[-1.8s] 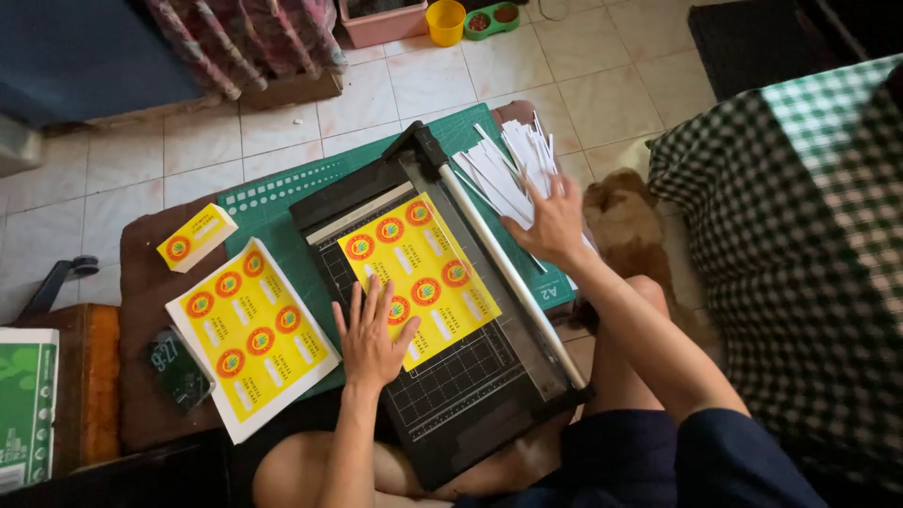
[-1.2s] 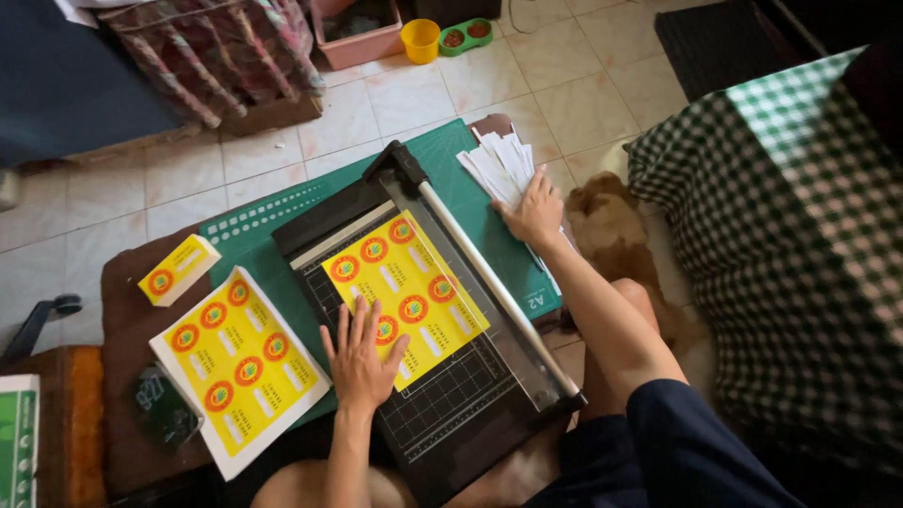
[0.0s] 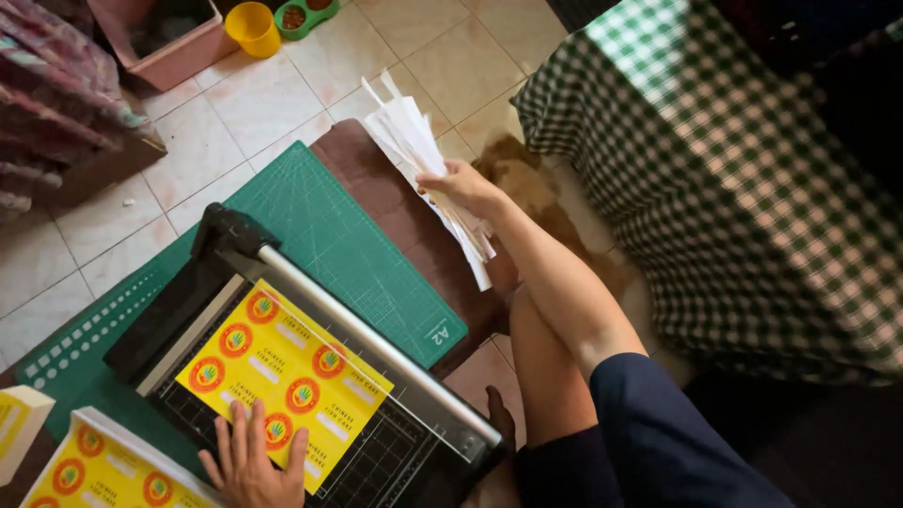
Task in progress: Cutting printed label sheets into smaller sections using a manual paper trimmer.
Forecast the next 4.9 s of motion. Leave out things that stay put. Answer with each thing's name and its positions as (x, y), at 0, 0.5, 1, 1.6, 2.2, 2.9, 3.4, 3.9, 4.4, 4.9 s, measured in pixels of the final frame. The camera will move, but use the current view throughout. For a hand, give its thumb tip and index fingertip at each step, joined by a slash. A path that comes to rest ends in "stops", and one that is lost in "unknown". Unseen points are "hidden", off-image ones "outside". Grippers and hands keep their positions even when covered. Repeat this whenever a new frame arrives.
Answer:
bundle of white paper strips: (430, 176) (636, 82) (722, 104) (654, 89) stops
trimmed yellow label sheets: (285, 381) (288, 377) (291, 373) (311, 395) (267, 427) (247, 449) (246, 453) (257, 454) (260, 434) (304, 356)
black sliding cutter head of the paper trimmer: (240, 234) (240, 234) (240, 234) (240, 234) (240, 234) (229, 231) (406, 348) (459, 436) (458, 428) (480, 428)
right hand: (416, 178)/(422, 184) (611, 82)/(616, 82) (707, 127)/(747, 107) (405, 393)/(406, 357) (349, 435)/(343, 403) (222, 246)/(209, 199) (384, 369)/(390, 326) (425, 455)/(416, 382) (409, 434)/(374, 362) (371, 286)/(391, 246)

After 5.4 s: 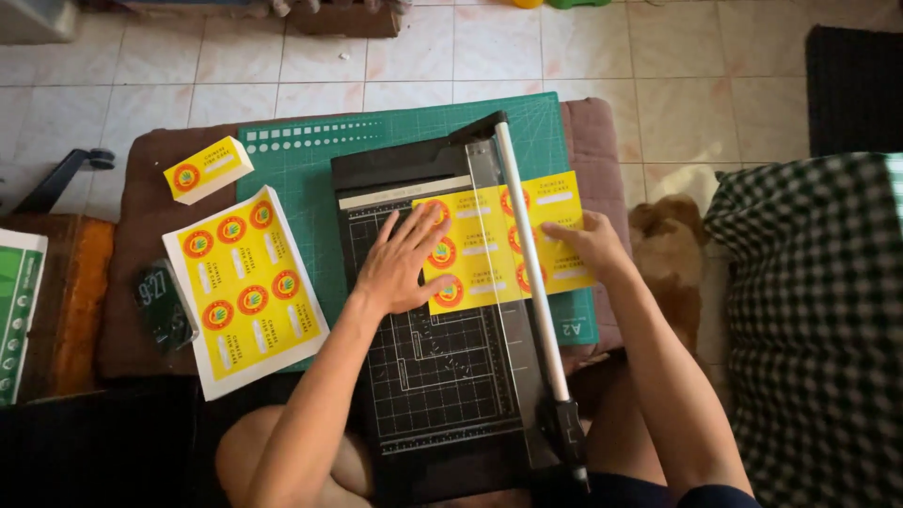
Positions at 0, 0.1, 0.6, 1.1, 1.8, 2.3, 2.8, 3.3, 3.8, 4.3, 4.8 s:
trimmed yellow label sheets: (504, 241) (502, 241) (508, 236) (511, 235) (511, 236) (511, 237) (512, 237) (516, 236) (754, 249) (394, 294) (382, 320)
left hand: (457, 282)/(452, 223) (460, 285)/(451, 222) (468, 285)/(445, 214) (467, 283)/(444, 212) (465, 287)/(444, 214) (466, 286)/(445, 213) (466, 287)/(445, 214) (466, 288)/(444, 213) (425, 275)/(374, 218) (343, 305)/(330, 288) (346, 327)/(341, 321)
right hand: (536, 230)/(551, 232) (536, 227)/(551, 231) (539, 221)/(552, 224) (540, 219)/(553, 222) (541, 221)/(553, 224) (542, 223)/(556, 225) (542, 224)/(555, 227) (543, 221)/(556, 225) (819, 269)/(853, 254) (465, 310)/(483, 306) (434, 316)/(453, 290)

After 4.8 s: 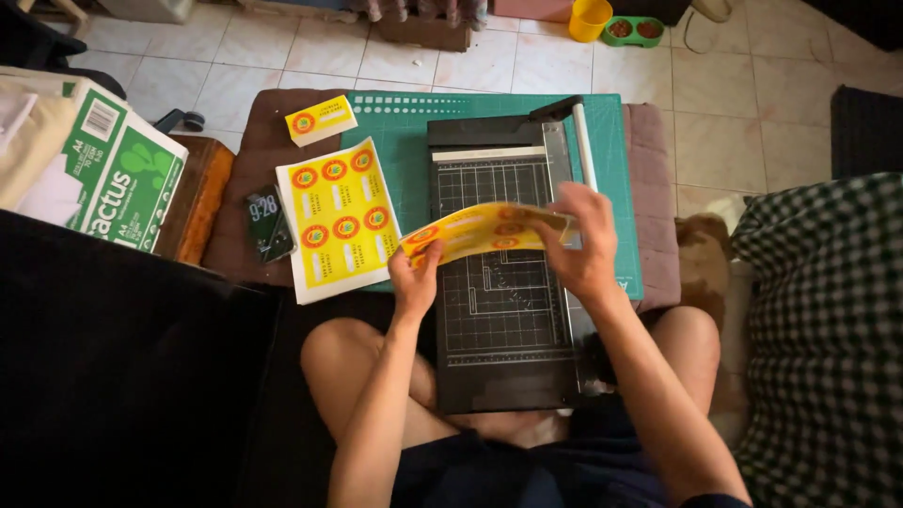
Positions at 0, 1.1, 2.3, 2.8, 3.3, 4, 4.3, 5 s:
trimmed yellow label sheets: (483, 229) (483, 224) (484, 232) (459, 227) (531, 208) (577, 193) stops
left hand: (442, 241)/(435, 239) (441, 236)/(431, 236) (448, 240)/(436, 246) (427, 228)/(413, 232) (509, 213)/(486, 219) (534, 198)/(525, 159) (534, 222)/(534, 175) (532, 227)/(536, 175)
right hand: (534, 220)/(561, 191) (504, 225)/(518, 216) (509, 235)/(529, 234) (560, 277)/(594, 209) (569, 245)/(623, 195) (605, 194)/(614, 203) stops

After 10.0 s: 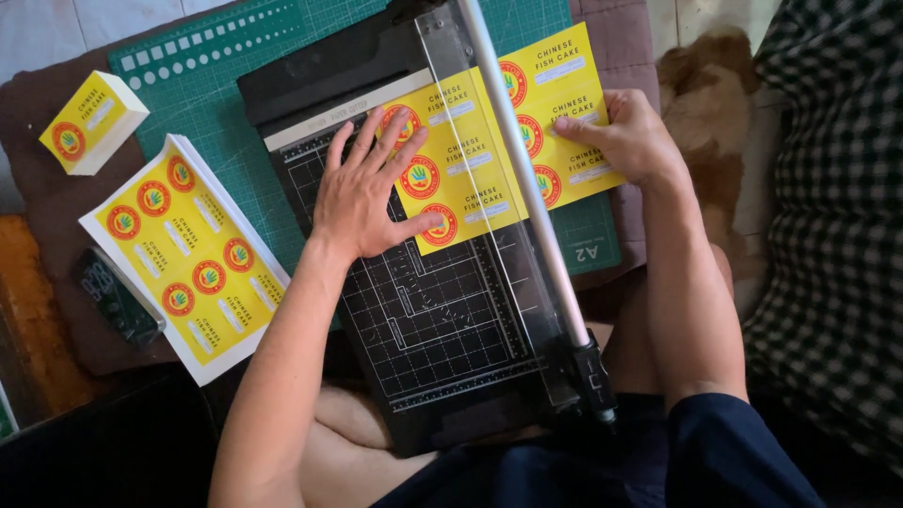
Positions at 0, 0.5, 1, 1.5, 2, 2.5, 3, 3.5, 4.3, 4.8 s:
left hand: (442, 218)/(427, 128) (442, 218)/(426, 129) (442, 218)/(425, 131) (442, 235)/(423, 133) (460, 116)/(395, 29) (457, 118)/outside (457, 113)/(398, 7) (461, 109)/outside (460, 107)/outside (461, 107)/outside
right hand: (556, 128)/(562, 127) (555, 129)/(557, 126) (555, 128)/(558, 126) (491, 246)/(485, 236) (486, 249)/(485, 238) (471, 264)/(483, 232) (475, 280)/(476, 245) (560, 363)/(591, 329) (563, 360)/(594, 344) (563, 361)/(592, 343)

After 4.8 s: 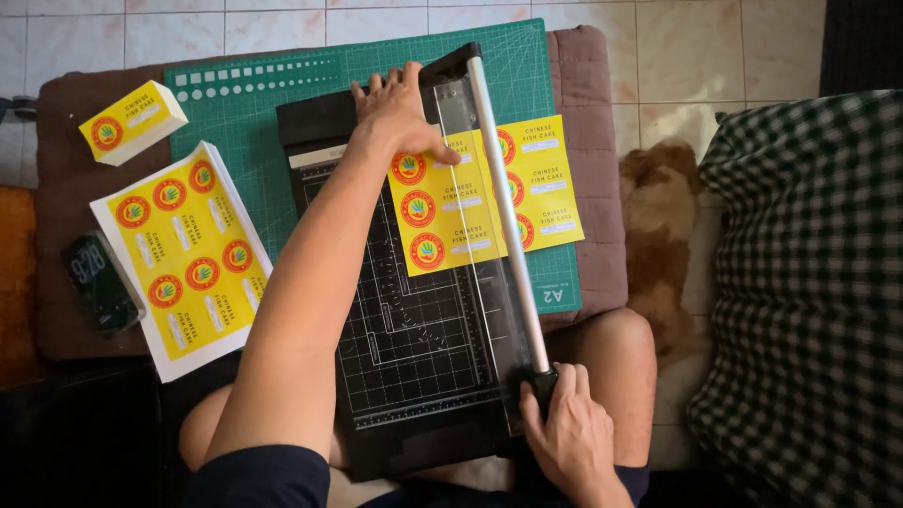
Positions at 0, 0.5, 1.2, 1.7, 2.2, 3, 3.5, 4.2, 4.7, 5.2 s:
left hand: (460, 159)/(416, 70) (459, 155)/(456, 107) (458, 203)/(461, 167) stops
right hand: (524, 389)/(551, 377) (569, 158)/(569, 162) (530, 166)/(543, 178) (528, 165)/(541, 173) (528, 166)/(540, 175) (529, 168)/(539, 169) stops

